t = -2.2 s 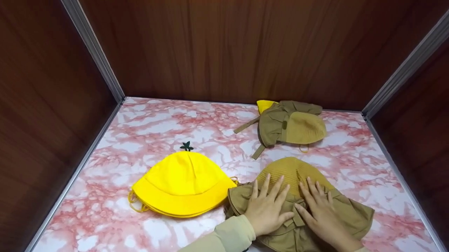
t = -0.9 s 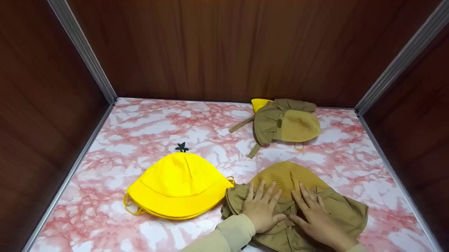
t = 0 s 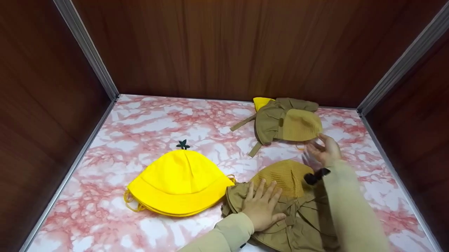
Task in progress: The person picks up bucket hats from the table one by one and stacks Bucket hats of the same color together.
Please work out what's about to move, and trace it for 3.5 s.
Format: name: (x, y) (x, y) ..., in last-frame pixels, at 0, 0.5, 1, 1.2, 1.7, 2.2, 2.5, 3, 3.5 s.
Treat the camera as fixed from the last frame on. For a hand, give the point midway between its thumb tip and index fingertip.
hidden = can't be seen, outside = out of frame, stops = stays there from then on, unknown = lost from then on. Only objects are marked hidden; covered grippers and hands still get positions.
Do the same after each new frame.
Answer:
khaki bucket hat with woven crown: (286, 121) (286, 121) (287, 122) (287, 122) (292, 124) (299, 124) (304, 123) (296, 130) (289, 144)
right hand: (320, 131) (310, 134) (312, 134) (308, 133) (314, 131) unknown

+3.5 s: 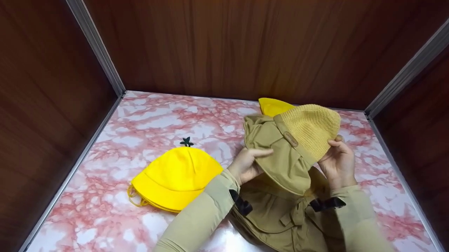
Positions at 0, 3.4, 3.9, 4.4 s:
khaki bucket hat with woven crown: (293, 143) (310, 162) (310, 171) (307, 187)
left hand: (277, 145) (253, 143) (250, 144) (252, 160)

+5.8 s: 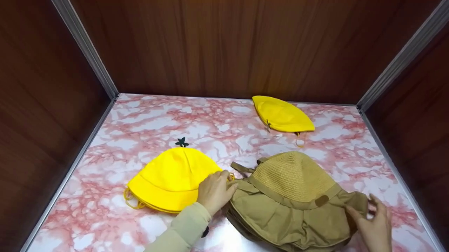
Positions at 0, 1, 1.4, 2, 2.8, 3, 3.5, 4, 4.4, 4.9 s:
khaki bucket hat with woven crown: (295, 198) (291, 185) stops
yellow bucket hat with sprout: (283, 115) (283, 115) (283, 115) (283, 115) (283, 115) (283, 108) (281, 106) (279, 105) (284, 104) (290, 103)
left hand: (238, 180) (284, 189) (284, 189) (286, 187) (276, 165) (279, 169) (280, 184) (280, 191) (281, 199) (278, 200)
right hand: (361, 198) (289, 188) (287, 188) (301, 169) (314, 116) (315, 119) (307, 120) (308, 118) (310, 117) (315, 115)

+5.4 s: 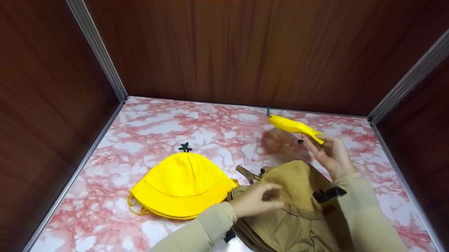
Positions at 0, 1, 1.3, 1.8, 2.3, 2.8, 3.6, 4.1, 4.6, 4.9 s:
yellow bucket hat with sprout: (295, 127) (264, 142) (266, 142) (269, 145) (266, 142) (257, 142) (232, 147) (222, 152) (206, 149) (196, 157)
left hand: (286, 194) (261, 145) (258, 147) (251, 145) (240, 146) (236, 145) (212, 147) (211, 155) (179, 148) (159, 150)
right hand: (317, 131) (271, 160) (284, 150) (288, 149) (280, 149) (275, 150) (273, 148) (263, 152) (264, 147) (252, 153)

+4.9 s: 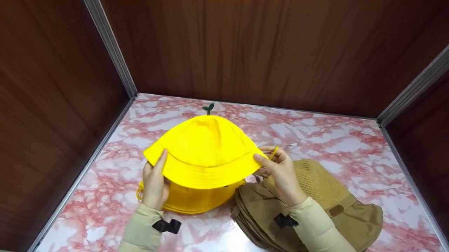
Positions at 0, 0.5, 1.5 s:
yellow bucket hat with sprout: (206, 152) (189, 173) hidden
left hand: (170, 144) (149, 161) unknown
right hand: (260, 150) (233, 168) unknown

